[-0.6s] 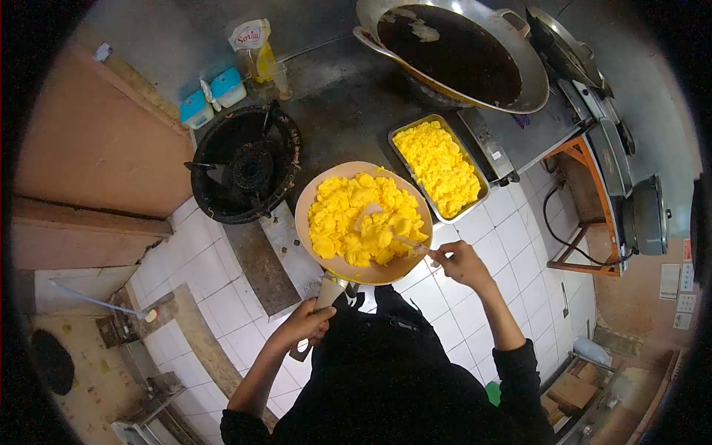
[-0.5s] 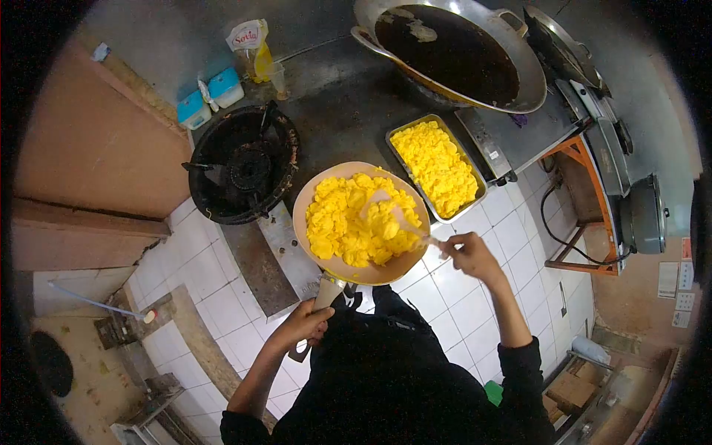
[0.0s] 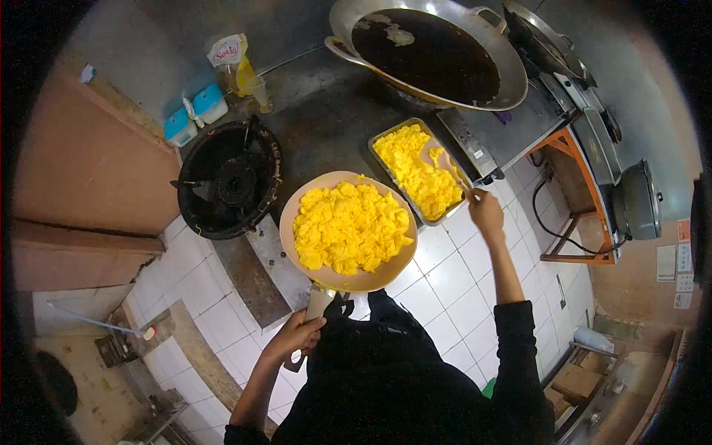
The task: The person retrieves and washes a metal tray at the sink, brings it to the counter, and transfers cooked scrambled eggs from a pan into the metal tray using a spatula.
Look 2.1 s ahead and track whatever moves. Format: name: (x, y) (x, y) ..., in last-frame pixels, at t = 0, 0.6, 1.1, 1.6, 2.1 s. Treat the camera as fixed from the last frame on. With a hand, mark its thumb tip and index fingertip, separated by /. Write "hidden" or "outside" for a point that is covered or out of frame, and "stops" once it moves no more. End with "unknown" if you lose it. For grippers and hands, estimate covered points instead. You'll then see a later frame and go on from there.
pinkish-beige spatula: (458, 178) (453, 193) (479, 182) (464, 175) (397, 207)
right hand: (471, 193)/(472, 193) (468, 210)/(458, 189) (497, 195)/(474, 174) (492, 204)/(490, 200) (407, 211)/(410, 208)

